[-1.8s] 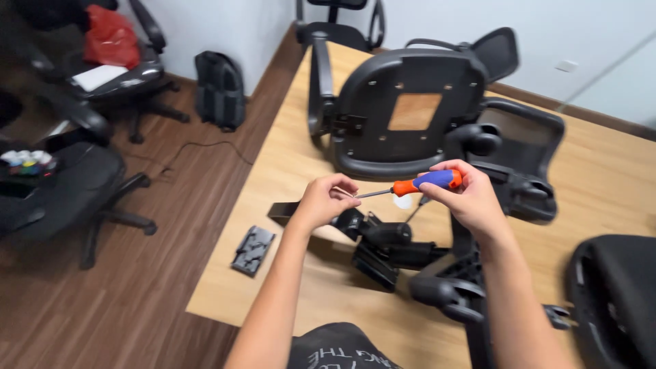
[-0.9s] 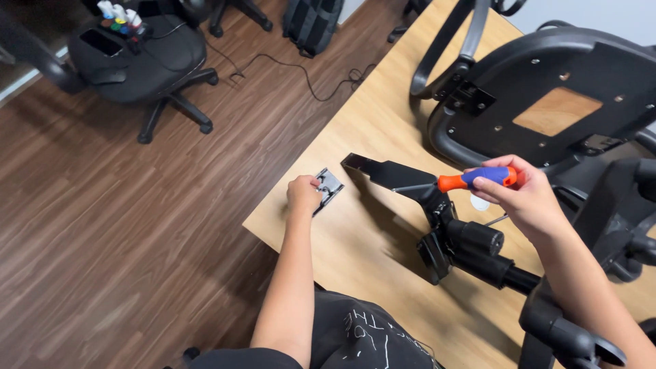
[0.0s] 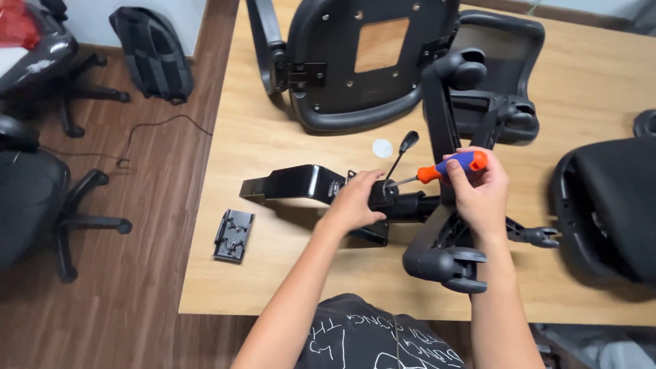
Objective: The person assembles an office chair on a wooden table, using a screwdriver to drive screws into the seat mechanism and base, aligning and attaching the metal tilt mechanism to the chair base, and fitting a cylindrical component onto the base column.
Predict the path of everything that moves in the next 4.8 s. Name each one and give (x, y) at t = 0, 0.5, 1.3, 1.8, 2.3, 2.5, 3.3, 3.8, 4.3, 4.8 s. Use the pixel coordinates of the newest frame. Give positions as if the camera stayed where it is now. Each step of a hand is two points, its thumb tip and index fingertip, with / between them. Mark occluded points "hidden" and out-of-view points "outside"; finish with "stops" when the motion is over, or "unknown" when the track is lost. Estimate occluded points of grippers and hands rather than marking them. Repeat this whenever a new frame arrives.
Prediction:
orange and blue screwdriver: (433, 172) (436, 175) (283, 210) (257, 239) (267, 241) (273, 242) stops
left hand: (383, 216)/(384, 174) (385, 208)/(391, 186) (295, 209)/(291, 200) (267, 243)/(255, 244) (292, 208)/(283, 203) (364, 205)/(362, 172) (390, 213)/(391, 198) (380, 221)/(389, 212) (396, 187)/(389, 179) (389, 214)/(389, 200)
right hand: (450, 161)/(459, 151) (454, 166)/(460, 156) (351, 171)/(340, 159) (349, 188)/(341, 185) (385, 155)/(380, 158) (390, 151)/(381, 155) (389, 158)/(382, 160) (385, 170)/(382, 171) (384, 171)/(386, 189) (384, 173)/(389, 200)

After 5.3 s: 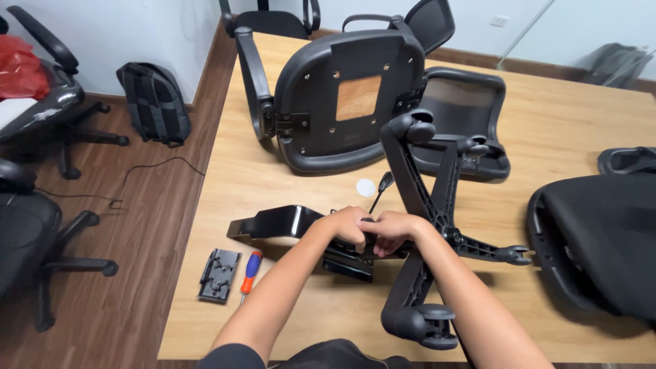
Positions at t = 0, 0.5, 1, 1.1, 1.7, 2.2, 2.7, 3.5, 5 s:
left hand: (359, 249)/(368, 231) (369, 231)/(362, 215) (370, 244)/(369, 232) (368, 233)/(364, 218) (371, 240)/(368, 224) (362, 251)/(366, 236) (364, 244)/(367, 224) (360, 252)/(365, 235) (366, 254)/(365, 230)
right hand: (359, 223)/(375, 245) (355, 232)/(376, 242) (358, 235)/(372, 233) (359, 242)/(372, 227) (364, 244)/(368, 219) (358, 229)/(374, 241) (359, 226)/(377, 242) (358, 229)/(366, 231) (354, 227)/(372, 223)

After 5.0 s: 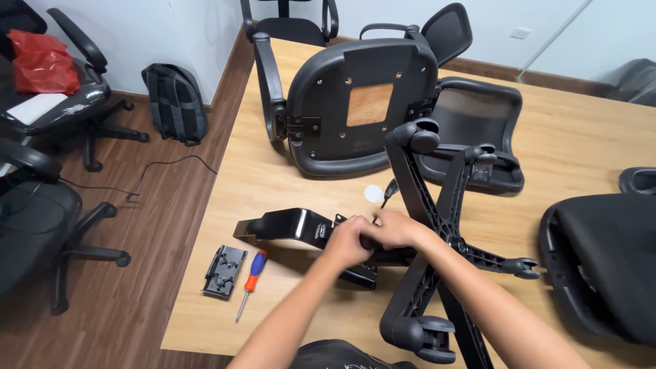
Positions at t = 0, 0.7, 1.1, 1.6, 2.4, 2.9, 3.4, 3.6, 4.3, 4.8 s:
left hand: (370, 256)/(370, 233) (366, 239)/(363, 219) (368, 253)/(366, 222) (370, 254)/(367, 221) (340, 238)/(342, 244) (334, 249)/(332, 244) (320, 222)/(343, 227) stops
right hand: (359, 229)/(378, 226) (366, 239)/(379, 232) (366, 232)/(381, 238) (366, 234)/(384, 241) (365, 223)/(375, 221) (365, 218)/(377, 219) (367, 219)/(381, 233) (366, 240)/(366, 211) (365, 242)/(355, 209) (370, 211)/(379, 217)

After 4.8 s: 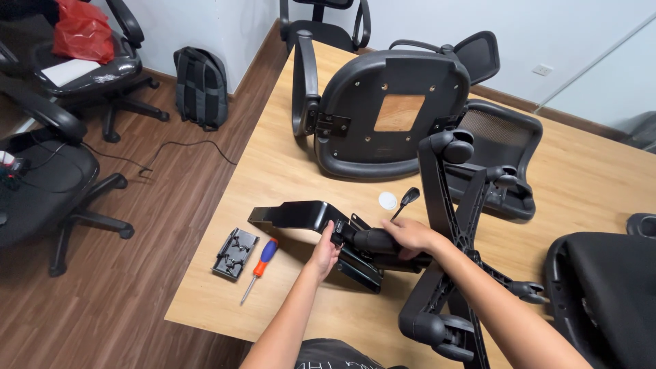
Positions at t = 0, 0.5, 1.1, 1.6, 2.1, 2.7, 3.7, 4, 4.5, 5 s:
right hand: (382, 221)/(389, 229) (379, 233)/(383, 234) (380, 225)/(387, 234) (381, 247)/(385, 222) (378, 248)/(383, 215) (377, 235)/(385, 229) (379, 245)/(386, 211) (379, 250)/(381, 227) (355, 247)/(365, 238) (368, 249)/(365, 225)

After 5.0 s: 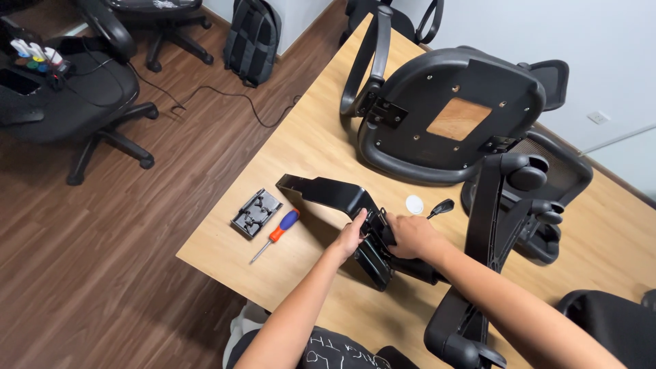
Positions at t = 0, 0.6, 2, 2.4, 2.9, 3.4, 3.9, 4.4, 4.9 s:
black cylindrical tension knob: (395, 236) (418, 244) (434, 217) (437, 225) (434, 225) (434, 223) (417, 217) (386, 212) (339, 204)
long silver bolt: hidden (392, 236) (400, 238) (398, 238) (397, 238) (395, 235) (349, 225) (312, 223) (252, 213)
left hand: (365, 210)/(376, 230) (363, 209)/(375, 227) (368, 225)/(376, 226) (376, 230)/(378, 229) (377, 235)/(379, 225) (363, 225)/(368, 225) (339, 219)/(343, 218) (300, 213)/(300, 210) (233, 220)/(233, 214)
right hand: (391, 249)/(394, 224) (411, 255)/(421, 234) (425, 191)/(414, 203) (427, 199)/(416, 215) (423, 198)/(414, 215) (424, 195)/(413, 212) (406, 192)/(397, 206) (370, 187)/(365, 205) (322, 181)/(321, 203)

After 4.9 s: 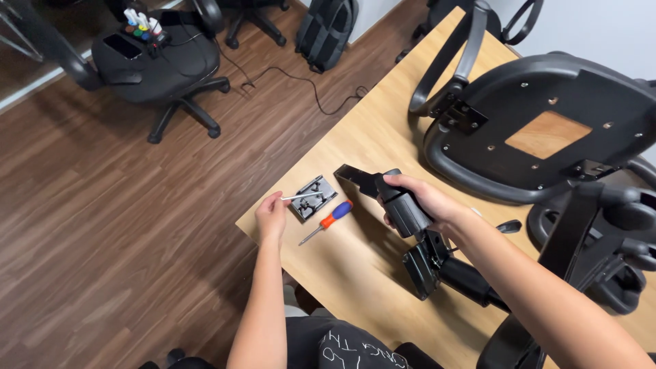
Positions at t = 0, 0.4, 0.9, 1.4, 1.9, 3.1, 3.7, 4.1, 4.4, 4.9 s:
black cylindrical tension knob: (402, 205) (383, 205) (377, 203) (373, 173) (348, 151) (343, 149) (338, 146) stops
long silver bolt: (302, 196) (297, 198) (287, 188) (308, 191) (299, 197) stops
black chair base with tilt mechanism and bracket: (468, 282) (468, 282) (468, 282) (468, 282) (468, 282) (468, 282) (468, 282) (457, 294) (452, 294) (450, 285)
left hand: (281, 200)/(282, 193) (277, 203)/(277, 199) (269, 193)/(269, 190) (288, 196)/(290, 194) (342, 157)/(340, 143) (349, 157)/(339, 130) (357, 158)/(349, 142) (396, 204)/(380, 223) (407, 232)/(396, 241) (427, 279)/(427, 272)
right hand: (387, 178)/(381, 200) (366, 178)/(359, 195) (360, 177)/(355, 195) (361, 146)/(358, 160) (344, 125)/(346, 131) (355, 161)/(358, 143) (417, 161)/(416, 151) (449, 247)/(445, 241) (448, 263)/(442, 255) (433, 242)/(437, 234)

